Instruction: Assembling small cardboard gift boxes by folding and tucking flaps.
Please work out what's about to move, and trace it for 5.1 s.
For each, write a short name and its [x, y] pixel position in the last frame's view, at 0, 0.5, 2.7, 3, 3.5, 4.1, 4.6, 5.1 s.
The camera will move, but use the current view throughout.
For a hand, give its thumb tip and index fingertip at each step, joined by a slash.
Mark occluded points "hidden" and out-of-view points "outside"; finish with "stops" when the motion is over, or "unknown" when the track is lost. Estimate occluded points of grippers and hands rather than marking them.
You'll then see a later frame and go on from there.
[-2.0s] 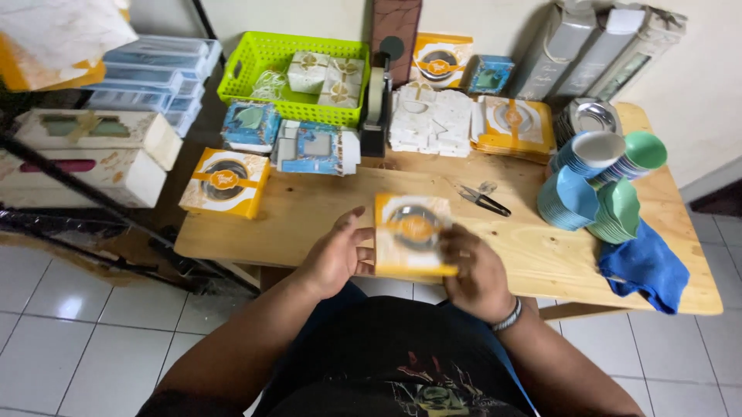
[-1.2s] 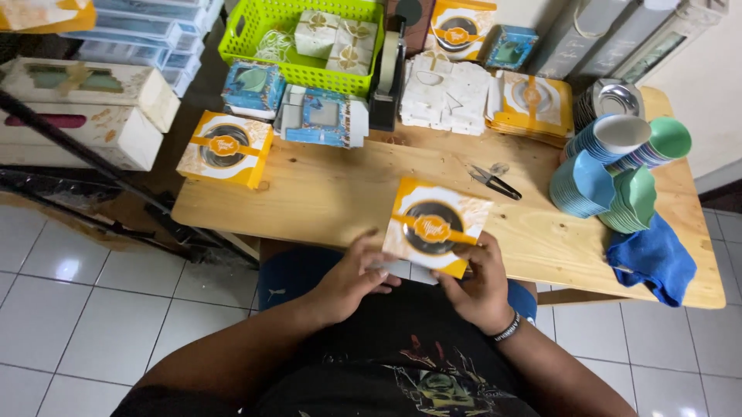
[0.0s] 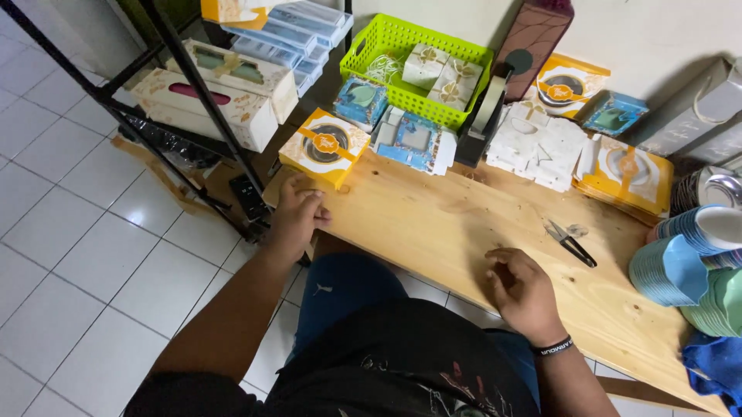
left hand: [318, 191]/[302, 177] [382, 260]/[385, 249] [440, 252]/[452, 240] [412, 271]/[416, 276] [342, 263]/[340, 260] [356, 308]/[347, 276] [358, 293]/[359, 298] [447, 280]/[448, 266]

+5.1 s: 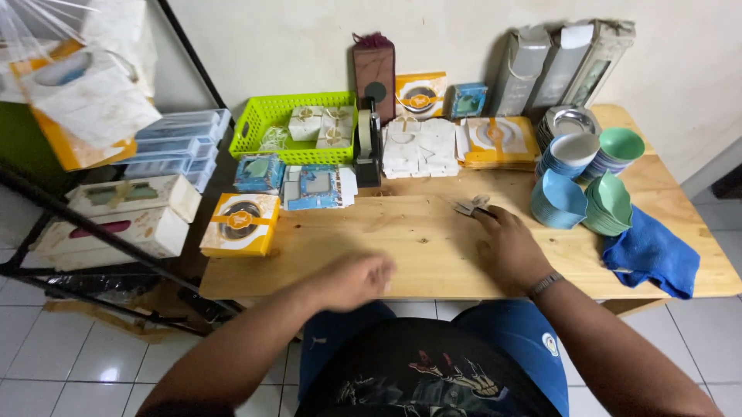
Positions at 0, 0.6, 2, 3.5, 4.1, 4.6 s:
black-handled thread snips: [478, 212] hidden hidden hidden [488, 187] [488, 187]
left hand: [387, 288]/[386, 277] [430, 205]/[427, 196] [400, 165]/[400, 159] [400, 187]/[403, 189] [418, 180]/[424, 150] [414, 175]/[397, 135]
right hand: [481, 239]/[473, 214] [427, 171]/[427, 147] [448, 156]/[449, 151] [443, 146]/[442, 142] [447, 145]/[427, 147] [450, 164]/[448, 160]

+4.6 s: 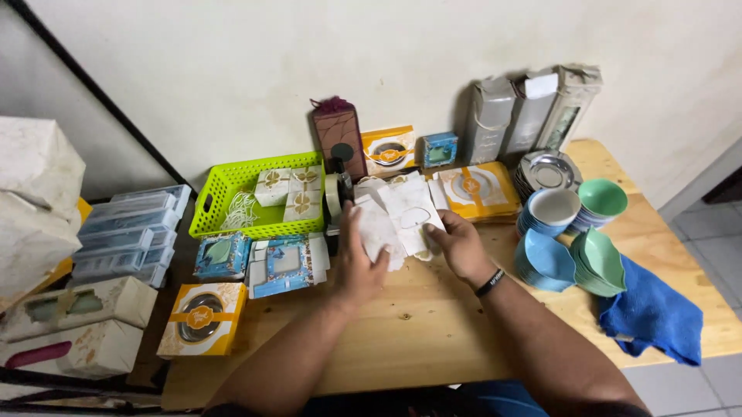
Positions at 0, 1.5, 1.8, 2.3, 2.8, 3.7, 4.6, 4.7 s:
white folding cardboard gift box: [397, 220] [406, 315] [408, 323] [411, 319] [419, 325] [404, 332] [399, 306] [406, 292]
left hand: [386, 246]/[362, 209] [417, 365]/[414, 314] [423, 386]/[415, 331] [414, 402]/[406, 339] [435, 343]/[428, 292] [384, 341]/[358, 303] [357, 300]/[360, 283] [358, 299]/[361, 284]
right hand: [425, 227]/[422, 222] [406, 298]/[404, 255] [392, 286]/[394, 243] [405, 288]/[407, 256] [439, 310]/[442, 271] [459, 290]/[452, 275] [439, 305]/[448, 267] [453, 284]/[462, 260]

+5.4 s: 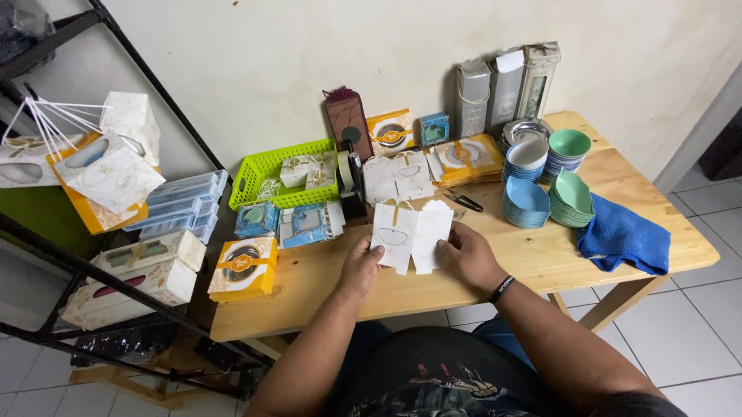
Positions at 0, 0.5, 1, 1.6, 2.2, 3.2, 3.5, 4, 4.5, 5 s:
white folding cardboard gift box: [410, 235] [410, 239] [410, 243] [404, 241] [396, 248] [412, 255] [405, 251] [393, 240] [401, 243] [405, 246]
left hand: [386, 246]/[386, 238] [380, 249]/[385, 234] [410, 268]/[393, 231] [420, 274]/[373, 224] [391, 232]/[390, 235] [413, 287]/[395, 234] [407, 279]/[389, 234] [406, 267]/[367, 231] [410, 275]/[374, 234] [412, 277]/[377, 236]
right hand: [440, 241]/[440, 229] [432, 244]/[448, 209] [418, 256]/[425, 212] [423, 260]/[421, 229] [429, 267]/[431, 221] [427, 280]/[442, 220] [423, 283]/[432, 229] [423, 264]/[428, 221] [429, 275]/[431, 251] [421, 271]/[435, 243]

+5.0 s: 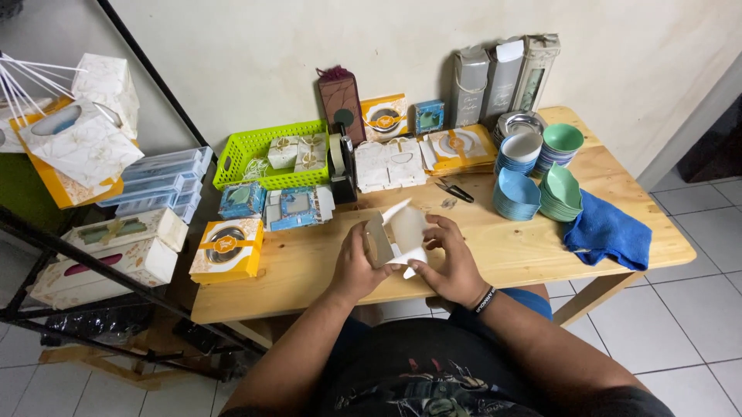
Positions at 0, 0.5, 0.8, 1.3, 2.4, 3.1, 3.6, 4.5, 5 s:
white folding cardboard gift box: [398, 236] [395, 246] [397, 247] [390, 232] [395, 242] [399, 240] [409, 241] [406, 244] [414, 244]
left hand: [403, 268]/[369, 224] [404, 279]/[377, 227] [404, 279]/[376, 228] [394, 269]/[374, 222] [399, 270]/[390, 236] [403, 275]/[385, 246] [407, 276]/[390, 251] [401, 271]/[398, 244] [393, 251]/[400, 244]
right hand: [412, 262]/[428, 234] [418, 269]/[397, 213] [419, 268]/[394, 214] [401, 270]/[406, 215] [414, 272]/[413, 244] [419, 259]/[416, 244] [412, 249]/[429, 248] [413, 252]/[428, 247] [420, 250]/[435, 246]

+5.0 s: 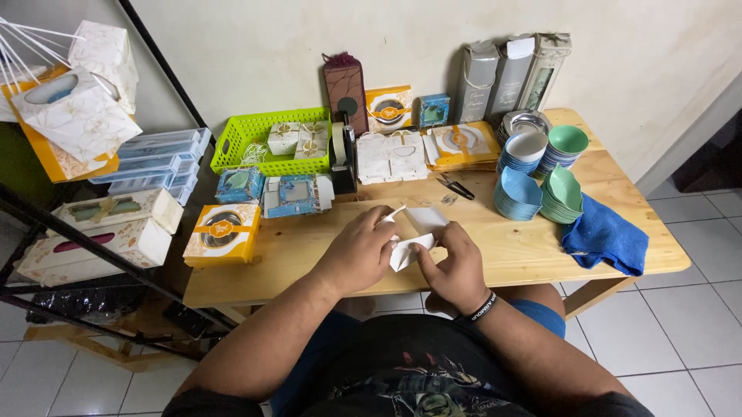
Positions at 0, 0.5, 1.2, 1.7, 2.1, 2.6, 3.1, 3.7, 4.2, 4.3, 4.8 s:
white folding cardboard gift box: [413, 236] [413, 242] [412, 245] [413, 253] [409, 244] [414, 269] [408, 270] [408, 271] [418, 275] [414, 266] [402, 270]
left hand: [391, 242]/[398, 236] [392, 243]/[398, 244] [396, 247]/[405, 247] [404, 248]/[410, 249] [401, 271]/[382, 219] [403, 297]/[405, 259] [404, 297]/[395, 258] [406, 299]/[398, 261] [410, 303]/[403, 261] [408, 295]/[396, 253] [409, 300]/[396, 257]
right hand: [418, 243]/[434, 240] [413, 253]/[427, 243] [411, 252]/[424, 245] [420, 253]/[421, 248] [430, 243]/[430, 240] [421, 240]/[410, 227] [426, 260]/[420, 258] [423, 279]/[419, 271] [427, 256]/[419, 245] [452, 236]/[434, 219] [420, 280]/[399, 251]

